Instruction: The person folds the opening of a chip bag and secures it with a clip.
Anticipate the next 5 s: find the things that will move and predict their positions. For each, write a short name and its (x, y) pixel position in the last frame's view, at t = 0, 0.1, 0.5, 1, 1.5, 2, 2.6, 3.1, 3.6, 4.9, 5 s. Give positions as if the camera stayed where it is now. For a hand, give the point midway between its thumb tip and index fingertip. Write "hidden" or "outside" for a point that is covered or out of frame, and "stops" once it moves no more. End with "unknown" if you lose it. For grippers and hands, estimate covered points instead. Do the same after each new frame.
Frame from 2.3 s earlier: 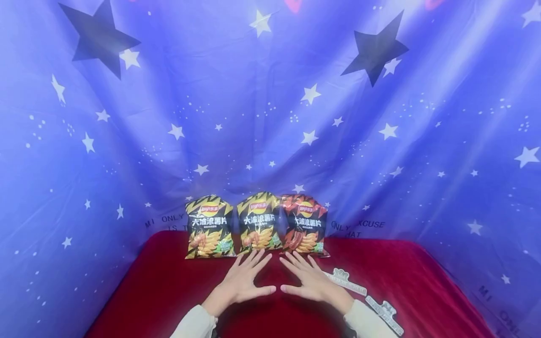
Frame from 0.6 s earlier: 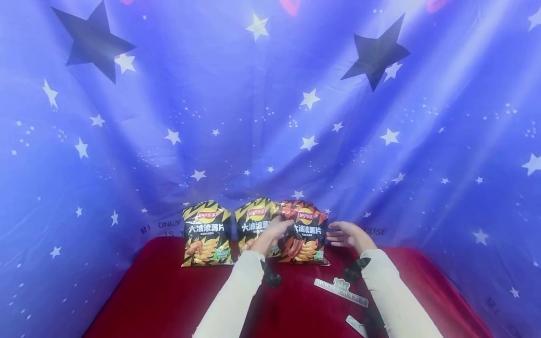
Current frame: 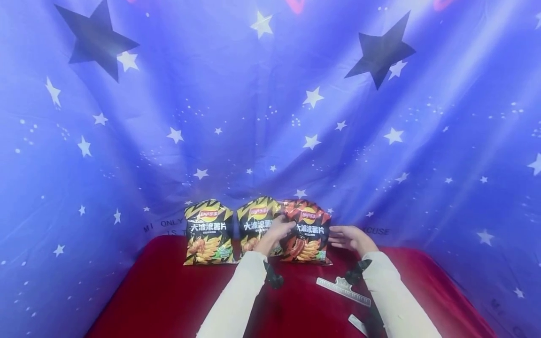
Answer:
red and black chip bag: (306, 233) (306, 233) (307, 233) (313, 224) (310, 234) (280, 276) (269, 287) stops
left hand: (299, 220) (299, 219) (301, 218) (301, 208) (288, 213) (257, 256) (247, 266) (272, 251) (281, 247) (271, 251) (270, 251)
right hand: (338, 232) (338, 232) (338, 233) (347, 220) (344, 225) (315, 266) (304, 277) (306, 272) (307, 269) stops

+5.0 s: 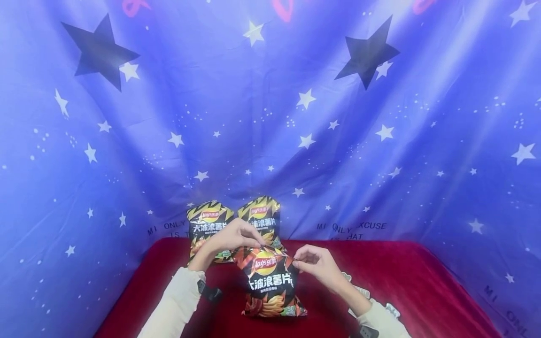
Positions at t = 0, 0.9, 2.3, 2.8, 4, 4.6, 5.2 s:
long silver metal clip: (350, 284) (350, 284) (350, 284) (350, 284) (350, 284) (350, 284) (338, 275)
right hand: (301, 263) (301, 261) (300, 261) (298, 263) (315, 253) (348, 269) (353, 274)

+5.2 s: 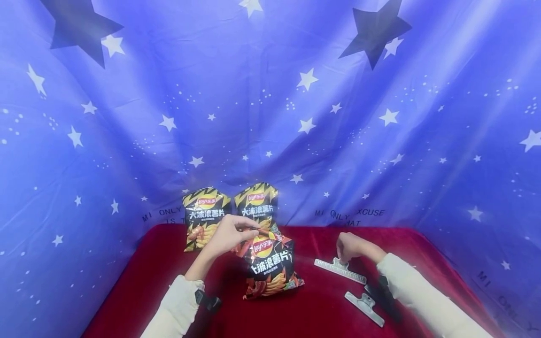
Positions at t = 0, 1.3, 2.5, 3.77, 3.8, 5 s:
long silver metal clip: (340, 269) (337, 265) (312, 227) (284, 239) stops
left hand: (267, 232) (269, 232) (275, 235) (273, 238) stops
right hand: (350, 262) (346, 260) (327, 220) (298, 231) stops

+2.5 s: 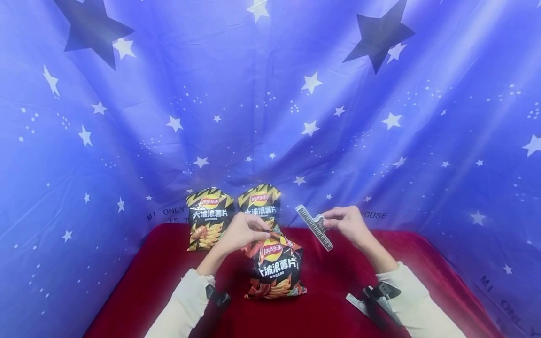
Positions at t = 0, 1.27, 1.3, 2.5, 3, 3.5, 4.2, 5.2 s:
red and black chip bag: (276, 268) (276, 269) (276, 269) (276, 270) (277, 268) (276, 270) (277, 268) (323, 211)
long silver metal clip: (315, 227) (288, 238) (288, 238) (287, 240) (288, 238) (289, 240) (286, 238) (334, 185)
left hand: (278, 235) (276, 238) (275, 238) (277, 241) (278, 241) (279, 232) (261, 235) (305, 190)
right hand: (329, 221) (301, 232) (301, 232) (299, 234) (300, 236) (303, 245) (308, 256) (354, 199)

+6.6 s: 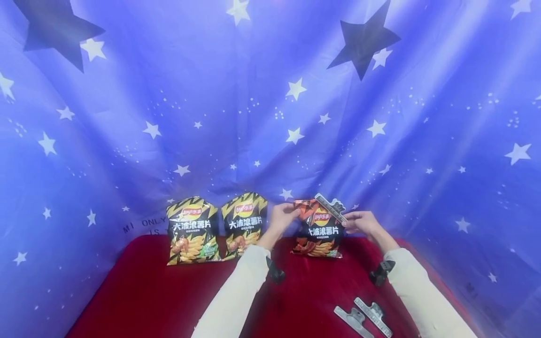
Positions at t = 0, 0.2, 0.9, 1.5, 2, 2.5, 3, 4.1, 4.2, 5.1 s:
yellow and black chip bag: (245, 224) (245, 224) (245, 224) (245, 224) (245, 224) (245, 224) (245, 224) (243, 224) (243, 224) (260, 239)
left hand: (305, 210) (307, 212) (305, 213) (291, 213) (270, 208) (233, 207) (231, 212) (233, 214) (234, 214) (247, 224)
right hand: (350, 222) (351, 222) (348, 220) (351, 220) (350, 212) (313, 197) (288, 208) (273, 219) (274, 219) (296, 228)

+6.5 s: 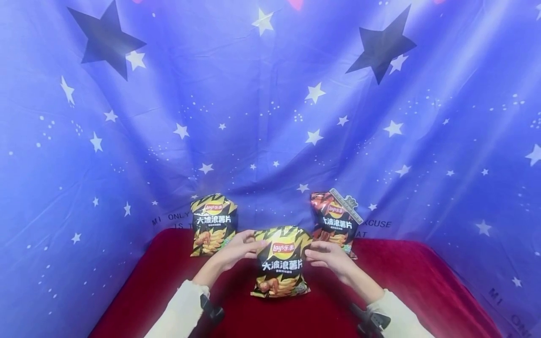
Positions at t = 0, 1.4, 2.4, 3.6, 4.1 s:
left hand: (268, 238) (292, 232) (289, 230) (288, 232) (294, 235)

